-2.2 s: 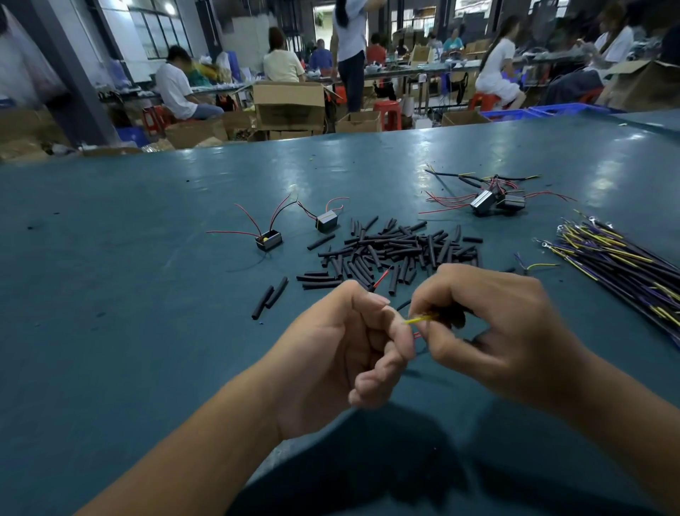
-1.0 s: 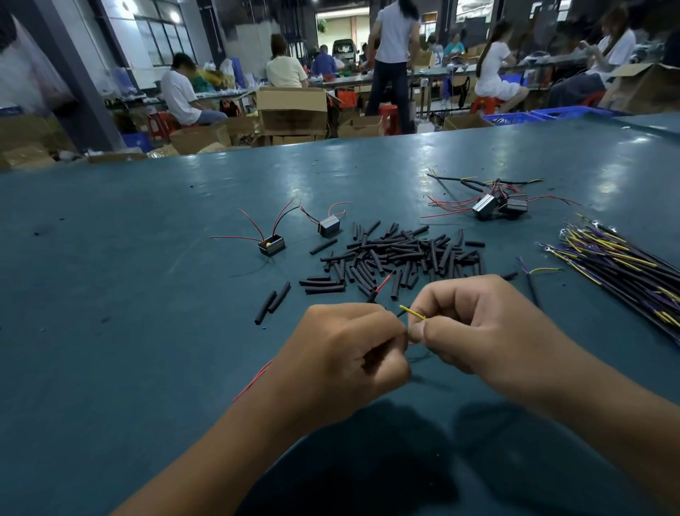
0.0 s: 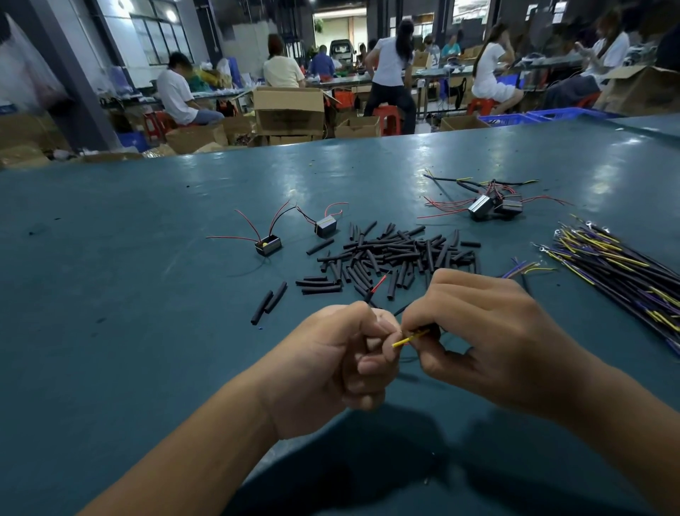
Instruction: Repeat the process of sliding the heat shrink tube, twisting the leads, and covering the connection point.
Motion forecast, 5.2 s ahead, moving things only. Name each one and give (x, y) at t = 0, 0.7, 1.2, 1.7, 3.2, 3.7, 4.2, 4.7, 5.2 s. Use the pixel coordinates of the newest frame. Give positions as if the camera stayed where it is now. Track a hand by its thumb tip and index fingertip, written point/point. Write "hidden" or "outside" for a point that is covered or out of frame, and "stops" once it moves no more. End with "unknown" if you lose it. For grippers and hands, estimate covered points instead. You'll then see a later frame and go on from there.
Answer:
black cable with yellow and purple leads: (433, 331) (471, 376) (449, 319) (452, 310) (452, 305) (450, 319) (434, 310) (446, 307) (452, 295)
left hand: (388, 334)/(385, 350) (378, 315)/(371, 332) (399, 314)/(375, 336) (375, 302)/(373, 316) (407, 301)/(398, 307) (403, 310)/(399, 308) (401, 316)/(395, 320) (390, 303)/(384, 315) (393, 313)/(395, 315)
right hand: (410, 313)/(409, 327) (395, 325)/(414, 335) (401, 325)/(407, 327) (414, 318)/(411, 300) (412, 309)/(419, 281) (405, 332)/(414, 308) (401, 326)/(402, 312) (401, 310)/(391, 308) (401, 309)/(409, 314)

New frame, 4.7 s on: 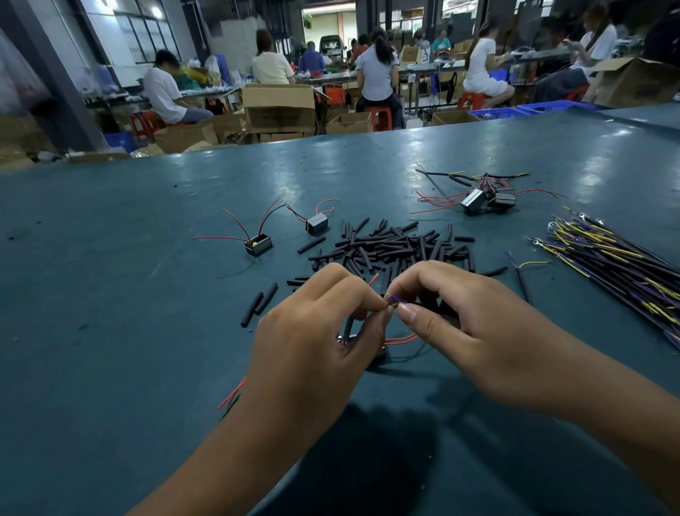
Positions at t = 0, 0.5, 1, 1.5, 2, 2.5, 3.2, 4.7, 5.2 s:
black cable with yellow and purple leads: (441, 305) (447, 293) (445, 292) (448, 292) (447, 293) (448, 305) (460, 303) (449, 322) (435, 329)
left hand: (384, 302)/(377, 315) (386, 313)/(389, 315) (381, 306)/(391, 313) (376, 295)/(383, 301) (385, 304)/(396, 309) (388, 313)/(395, 319) (393, 319)/(419, 347) (384, 327)/(416, 376) (391, 346)/(400, 382)
right hand: (395, 309)/(384, 308) (394, 308)/(402, 314) (395, 302)/(404, 311) (398, 304)/(407, 315) (400, 303)/(409, 310) (401, 301)/(404, 304) (418, 298)/(424, 301) (408, 322)/(412, 325) (408, 311)/(416, 322)

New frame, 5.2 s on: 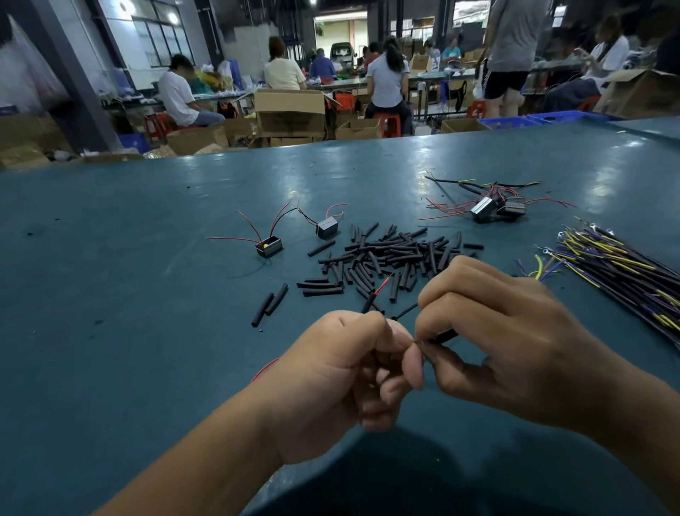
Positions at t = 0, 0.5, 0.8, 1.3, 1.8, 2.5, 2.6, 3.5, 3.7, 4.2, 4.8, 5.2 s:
black cable with yellow and purple leads: (446, 335) (457, 332) (450, 325) (444, 337) (443, 338) (467, 363) (474, 370) (446, 331) (446, 333) (468, 359) (443, 333) (456, 333)
left hand: (403, 350)/(412, 385) (401, 349)/(381, 372) (388, 337)/(371, 360) (400, 340)/(405, 378) (406, 352)/(403, 382) (385, 319)/(371, 348) (388, 320)/(375, 350) (393, 339)/(401, 374) (396, 344)/(401, 378) (384, 324)/(371, 347) (395, 343)/(402, 367) (403, 343)/(404, 366)
right hand: (419, 317)/(427, 328) (415, 348)/(420, 349) (410, 338)/(416, 352) (413, 323)/(422, 326) (417, 320)/(424, 328) (419, 344)/(427, 358) (424, 350)/(438, 363) (412, 317)/(420, 322) (415, 324)/(420, 327) (422, 334)/(431, 348) (415, 318)/(421, 324) (414, 337)/(418, 338)

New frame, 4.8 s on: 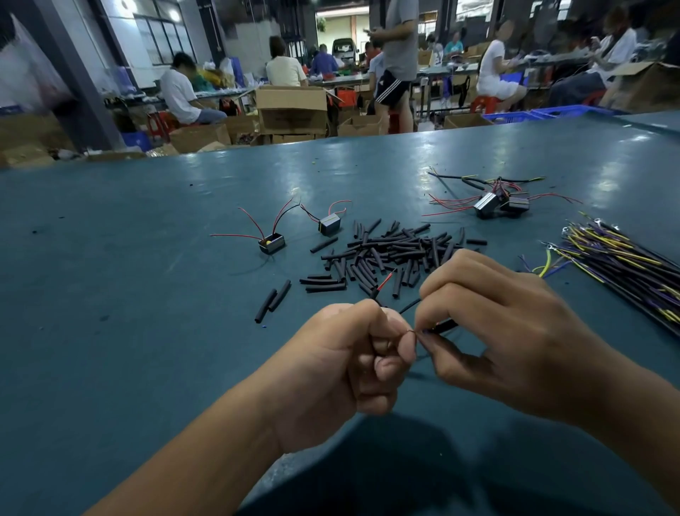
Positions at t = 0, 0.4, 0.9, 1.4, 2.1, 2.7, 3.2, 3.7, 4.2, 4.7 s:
black cable with yellow and purple leads: (446, 325) (459, 324) (472, 350) (477, 355) (451, 303) (453, 298) (456, 281) (447, 296) (447, 302) (456, 330)
left hand: (398, 335)/(405, 358) (406, 334)/(407, 357) (377, 306)/(377, 323) (408, 306)/(401, 312) (400, 305)/(395, 310) (328, 256)/(333, 261) (387, 314)/(384, 302) (400, 314)/(396, 314) (392, 305)/(388, 311) (391, 308)/(388, 311)
right hand: (418, 310)/(424, 317) (417, 329)/(421, 330) (418, 334)/(429, 347) (414, 319)/(412, 320) (429, 296)/(418, 263) (429, 292)/(428, 270) (442, 278)/(441, 277) (428, 291)/(426, 276) (426, 293)/(423, 288) (416, 294)/(416, 282)

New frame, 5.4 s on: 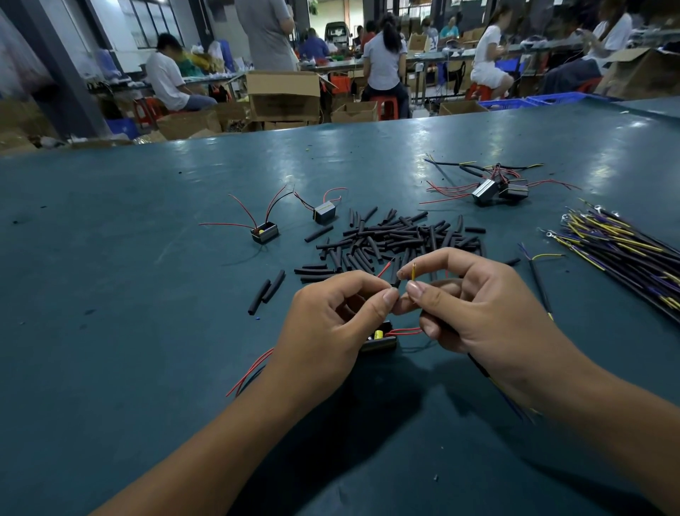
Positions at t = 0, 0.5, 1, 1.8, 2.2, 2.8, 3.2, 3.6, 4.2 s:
black cable with yellow and purple leads: (467, 351) (470, 350) (457, 334) (471, 347) (467, 350) (466, 349) (462, 347) (462, 346) (457, 345)
black driver module with red and black wires: (374, 342) (372, 337) (378, 337) (375, 338) (378, 339) (380, 336) (385, 336) stops
right hand: (408, 285)/(403, 277) (407, 286)/(403, 278) (394, 295)/(409, 292) (422, 271)/(411, 278) (411, 290)/(407, 271) (409, 294)/(403, 281) (399, 286)/(403, 284) (404, 285)/(406, 285) (400, 287)/(400, 290)

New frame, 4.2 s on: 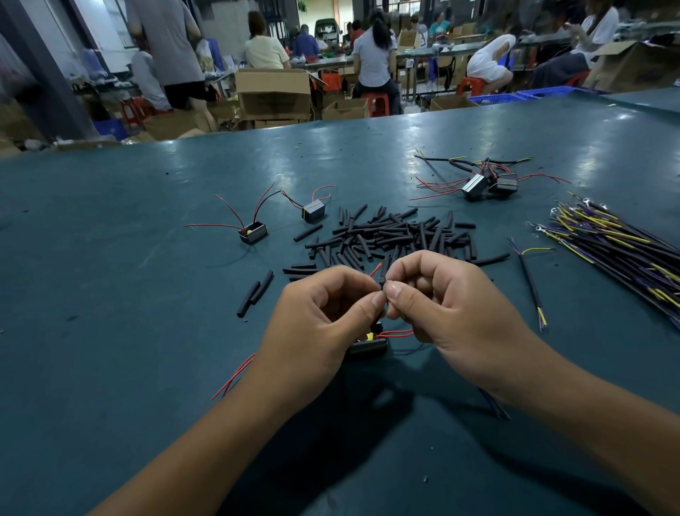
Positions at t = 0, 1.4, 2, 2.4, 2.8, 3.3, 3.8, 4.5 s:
black cable with yellow and purple leads: (441, 346) (414, 307) (424, 302) (420, 306) (411, 305) (419, 300) (412, 303) (412, 302)
left hand: (385, 298)/(388, 301) (369, 299)/(376, 315) (364, 288)/(373, 279) (368, 285)/(363, 288) (369, 294)/(366, 317) (369, 292)/(371, 279) (372, 291)/(370, 297) (375, 288)/(376, 307)
right hand: (383, 287)/(383, 291) (375, 301)/(378, 303) (384, 295)/(387, 302) (379, 303)/(382, 309) (377, 301)/(377, 301) (384, 295)/(388, 298) (379, 300)/(383, 302) (382, 300)/(381, 300)

